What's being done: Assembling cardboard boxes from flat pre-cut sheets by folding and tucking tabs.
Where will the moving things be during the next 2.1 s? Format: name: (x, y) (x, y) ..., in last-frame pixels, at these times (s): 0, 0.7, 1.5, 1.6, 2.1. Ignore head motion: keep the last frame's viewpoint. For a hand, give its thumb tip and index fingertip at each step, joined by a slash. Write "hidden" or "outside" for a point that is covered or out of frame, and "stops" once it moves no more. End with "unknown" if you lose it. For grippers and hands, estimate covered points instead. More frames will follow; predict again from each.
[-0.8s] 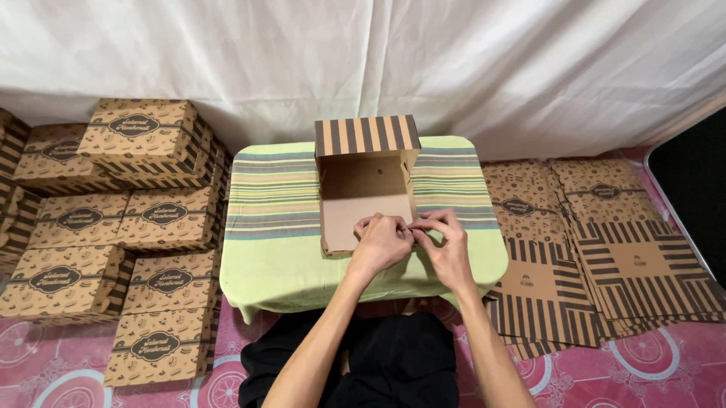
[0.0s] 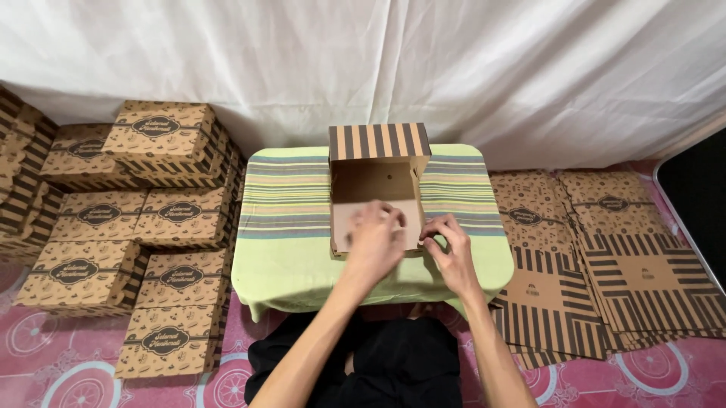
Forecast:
open striped cardboard box: (378, 193) (380, 193) (401, 203) (408, 199) (401, 183)
left hand: (396, 235)/(397, 227) (345, 254)/(336, 256) (361, 232)/(359, 215) (331, 211)/(327, 196) (348, 228)/(349, 199)
right hand: (425, 240)/(421, 241) (420, 236)/(421, 247) (459, 227)/(484, 207) (477, 204)/(511, 177) (458, 137)/(455, 113)

